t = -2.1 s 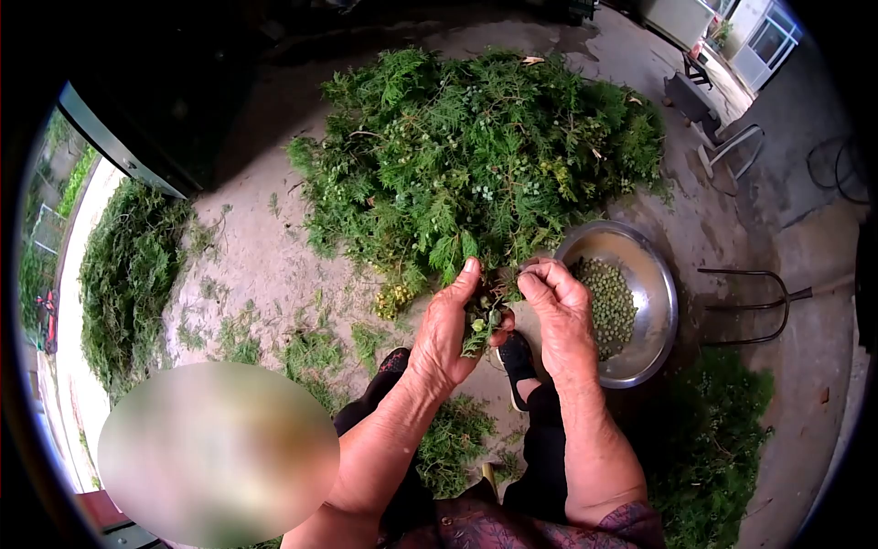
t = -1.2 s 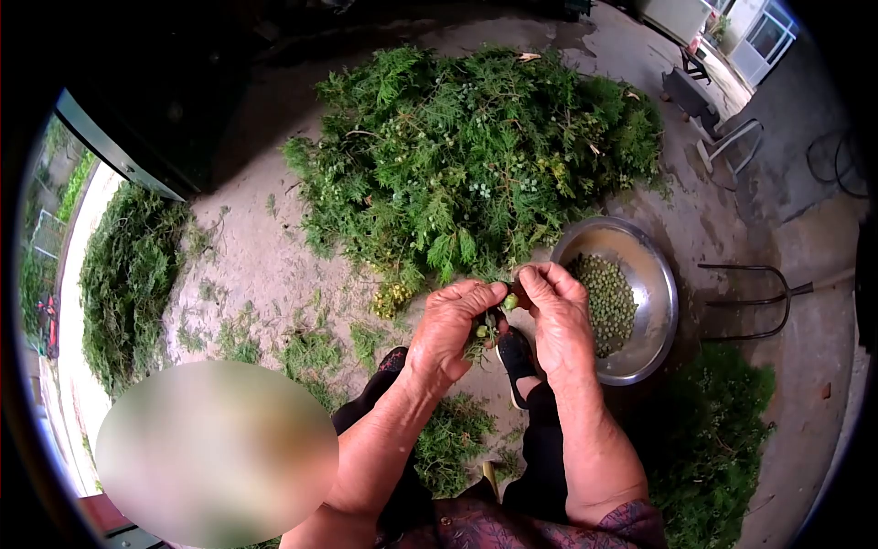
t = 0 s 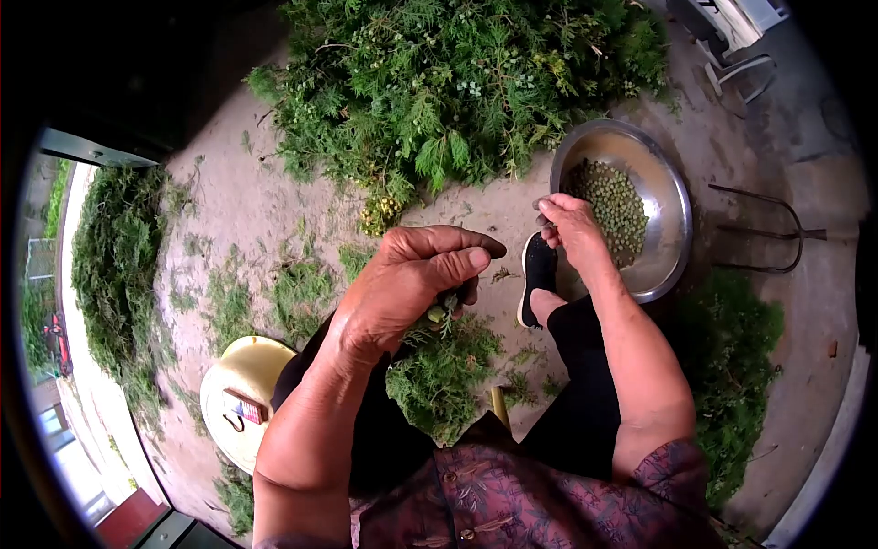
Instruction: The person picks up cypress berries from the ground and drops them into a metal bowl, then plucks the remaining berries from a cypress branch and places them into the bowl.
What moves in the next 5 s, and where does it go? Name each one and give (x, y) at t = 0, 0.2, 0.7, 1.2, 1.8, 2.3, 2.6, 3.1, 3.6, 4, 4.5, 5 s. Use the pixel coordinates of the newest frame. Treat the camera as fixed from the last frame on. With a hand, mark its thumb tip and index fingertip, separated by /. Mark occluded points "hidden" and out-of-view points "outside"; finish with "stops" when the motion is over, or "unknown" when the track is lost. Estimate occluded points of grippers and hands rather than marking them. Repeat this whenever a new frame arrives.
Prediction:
small cypress sprig bunch with berries: (439, 313) (404, 286) (347, 203) (392, 226) (511, 388) (500, 461) (502, 467) (495, 454) (491, 450) (503, 455) stops
left hand: (492, 253)/(497, 251) (431, 225)/(445, 228) (314, 179)/(350, 182) (383, 166)/(410, 175) (483, 331)/(526, 344) (476, 421)/(516, 433) (479, 428)/(519, 426) (469, 422)/(511, 418) (462, 417)/(504, 415) (478, 424)/(516, 424) (488, 433)/(526, 430) (490, 425)/(522, 431)
right hand: (541, 206)/(537, 208) (514, 221)/(514, 217) (482, 247)/(483, 236) (590, 218)/(588, 205) (590, 452)/(609, 433) (507, 490)/(543, 450) (502, 479)/(527, 455) (554, 450)/(560, 428) (536, 466)/(547, 455) (544, 469)/(551, 463) (576, 465)/(575, 446) (534, 460)/(537, 452)

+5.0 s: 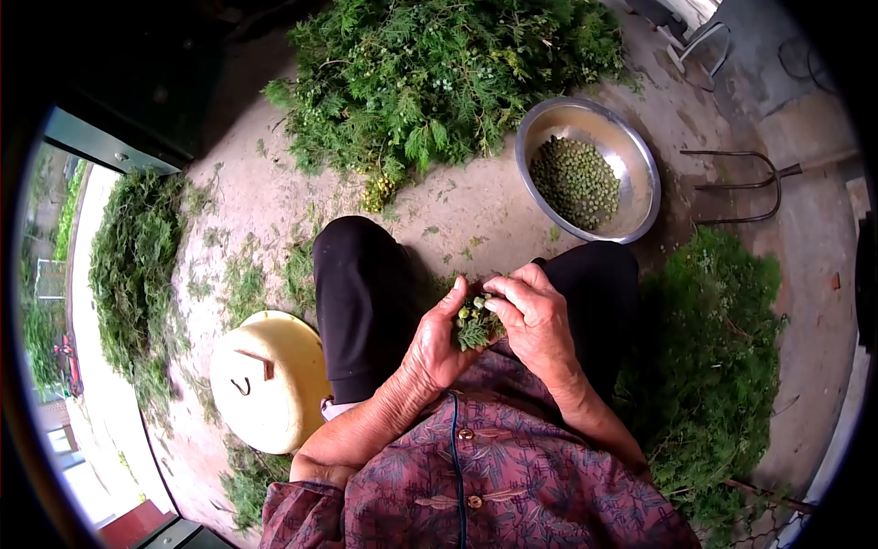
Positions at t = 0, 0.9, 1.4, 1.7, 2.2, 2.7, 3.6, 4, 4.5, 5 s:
handful of green cypress berries: hidden (518, 294) (522, 292) (523, 291) (524, 291) hidden hidden hidden hidden (530, 310)
left hand: (454, 279)/(485, 288) (465, 282)/(495, 289) (475, 287)/(498, 292) (491, 303)/(500, 292) (484, 299)/(486, 299) (493, 299)/(492, 297) (460, 270)/(500, 280) (458, 274)/(500, 282) (456, 269)/(504, 275) (453, 268)/(504, 274)
right hand: (495, 301)/(494, 285) (510, 299)/(513, 287) (518, 296)/(518, 281) (518, 304)/(514, 292) (520, 297)/(519, 285) (512, 305)/(513, 296) (538, 290)/(532, 282) (513, 306)/(512, 292) stops

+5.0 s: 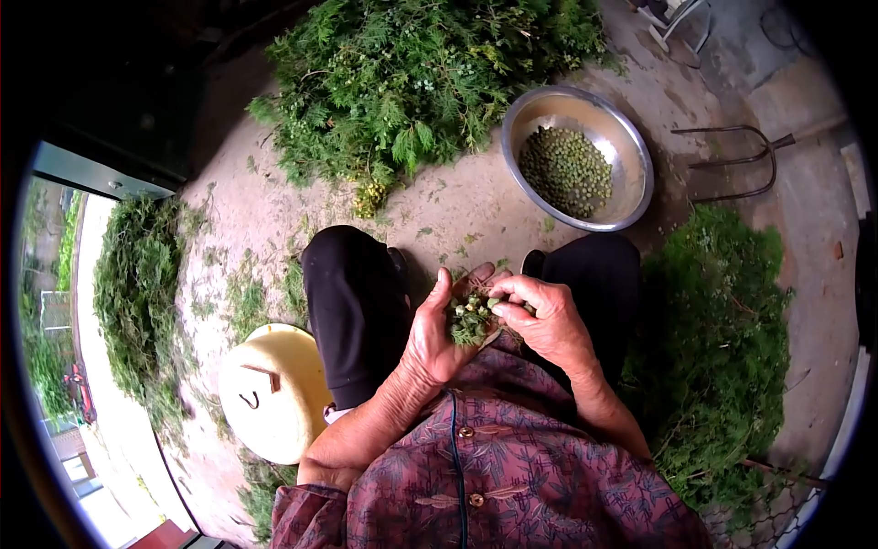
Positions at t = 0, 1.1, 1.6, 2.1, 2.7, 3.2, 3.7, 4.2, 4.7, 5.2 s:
handful of green cypress berries: (519, 305) (517, 287) (521, 291) (525, 296) (489, 297) (505, 287) (506, 293) (495, 297) stops
left hand: (438, 268)/(491, 270) (434, 266)/(486, 264) (428, 265)/(484, 260) (430, 263)/(482, 258) (438, 268)/(488, 270) (453, 277)/(475, 276) (479, 294)/(484, 285) (475, 295)/(479, 288) (471, 295)/(472, 299) (474, 298)/(474, 310)
right hand: (500, 305)/(497, 292) (514, 298)/(512, 278) (492, 306)/(486, 291) (525, 279)/(521, 273) (488, 302)/(476, 287) (503, 298)/(497, 285) (494, 305)/(495, 288) (484, 305)/(490, 290) (487, 305)/(486, 284) (490, 301)/(485, 293)

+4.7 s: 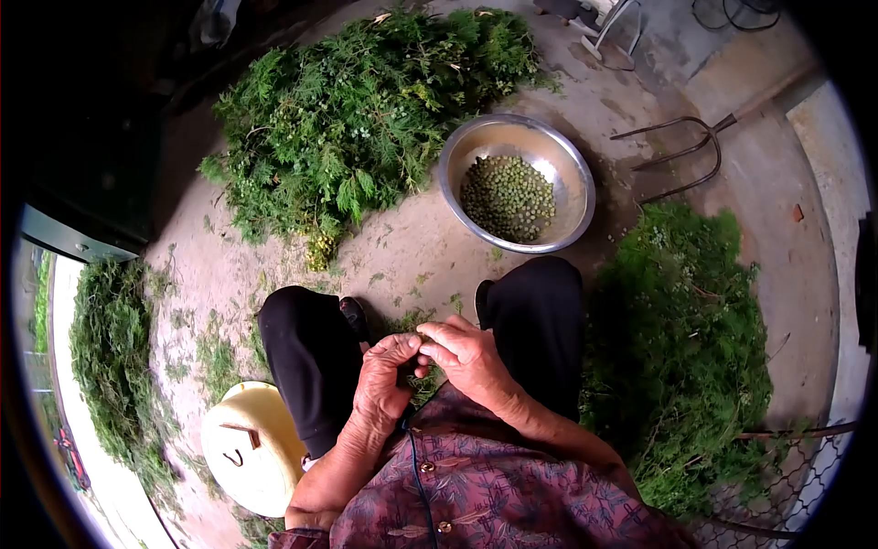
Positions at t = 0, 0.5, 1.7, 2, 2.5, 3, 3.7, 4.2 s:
small cypress sprig bunch with berries: (407, 372) (411, 373) (399, 343) (398, 342) (396, 341) (394, 340) (404, 351) (414, 357)
left hand: (413, 339)/(415, 342) (415, 341)/(417, 352) (357, 312)/(403, 300) (361, 312)/(405, 299) (357, 311)/(397, 295) (356, 311)/(397, 297) (390, 324)/(408, 320) (412, 333)/(417, 334)
right hand: (429, 346)/(424, 327) (430, 342)/(425, 335) (427, 350)/(421, 345) (416, 355)/(417, 343) (416, 351)/(419, 334) (437, 330)/(433, 330) (427, 335)/(428, 319) (431, 340)/(433, 324)

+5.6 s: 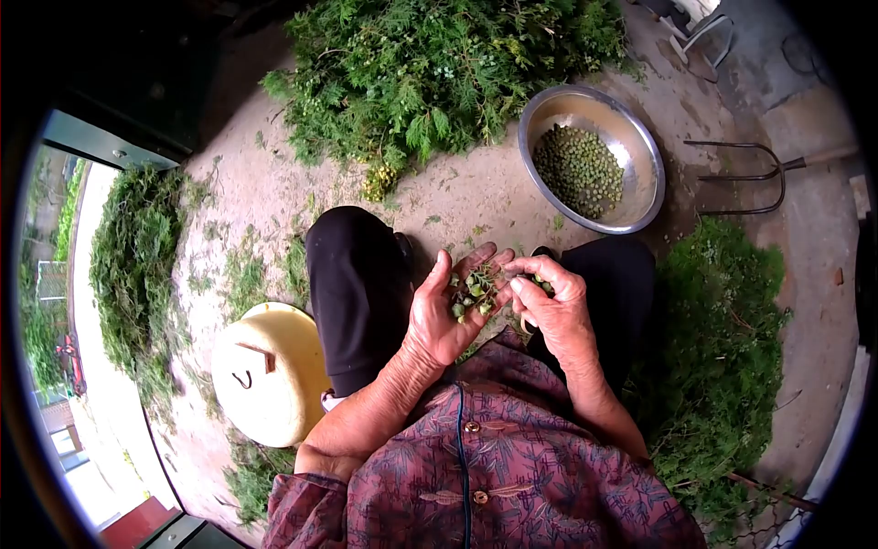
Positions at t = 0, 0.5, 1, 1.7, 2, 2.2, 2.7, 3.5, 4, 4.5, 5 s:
small cypress sprig bunch with berries: (475, 291) (470, 295) (473, 297) (476, 296) (474, 304) (478, 299) (487, 315) (473, 294) stops
handful of green cypress berries: (539, 284) (499, 294) (502, 293) (527, 285) (524, 278) (523, 273) (524, 278) (527, 287) (518, 282) (494, 293) (513, 271)
left hand: (439, 248)/(492, 246) (442, 250)/(497, 248) (444, 250)/(500, 248) (443, 251)/(497, 254) (445, 259)/(493, 266) (467, 264)/(492, 268) (495, 288)/(499, 290) (433, 248)/(487, 254) (436, 252)/(492, 254) (437, 252)/(498, 256) (447, 251)/(481, 258)
right hand: (513, 287)/(506, 276) (487, 295)/(489, 279) (489, 297)/(491, 278) (506, 288)/(501, 272) (496, 292)/(482, 277) (506, 276)/(503, 266) (509, 271)/(502, 271) (502, 284)/(502, 268) (502, 280)/(505, 262) (481, 294)/(480, 273) (500, 275)/(498, 266)

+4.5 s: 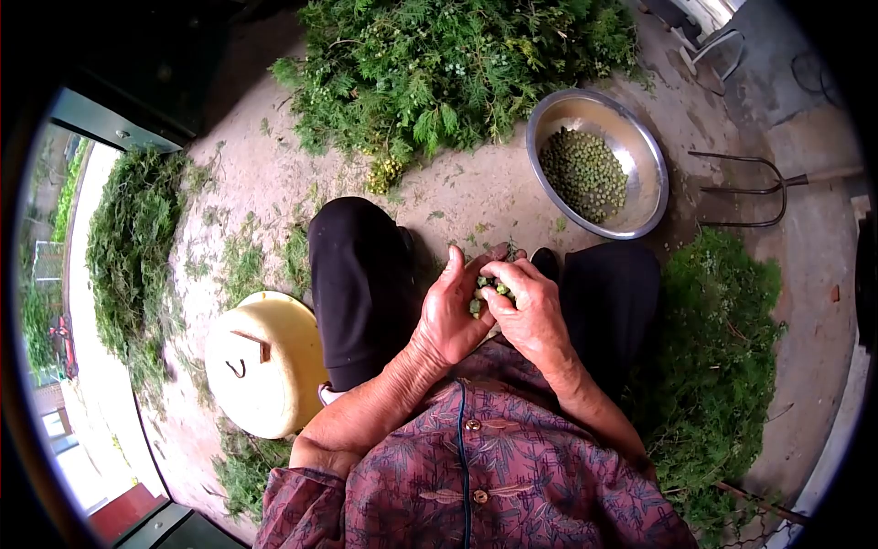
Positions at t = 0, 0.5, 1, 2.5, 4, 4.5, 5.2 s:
small cypress sprig bunch with berries: (480, 294) (483, 288) (414, 224) (404, 101) (470, 57) (480, 58) (478, 56)
handful of green cypress berries: (502, 290) (523, 268) (568, 257) hidden hidden hidden hidden
left hand: (448, 246)/(507, 253) (457, 245)/(490, 255) (400, 188)/(416, 192) (378, 72)/(413, 75) (427, 32)/(477, 31) (439, 28)/(487, 34) (435, 31)/(484, 31)
right hand: (489, 290)/(489, 270) (510, 272)/(508, 262) (572, 235)/(570, 236) (566, 149)/(565, 151) (493, 50)/(493, 36) (499, 43)/(493, 36) (507, 43)/(506, 32)

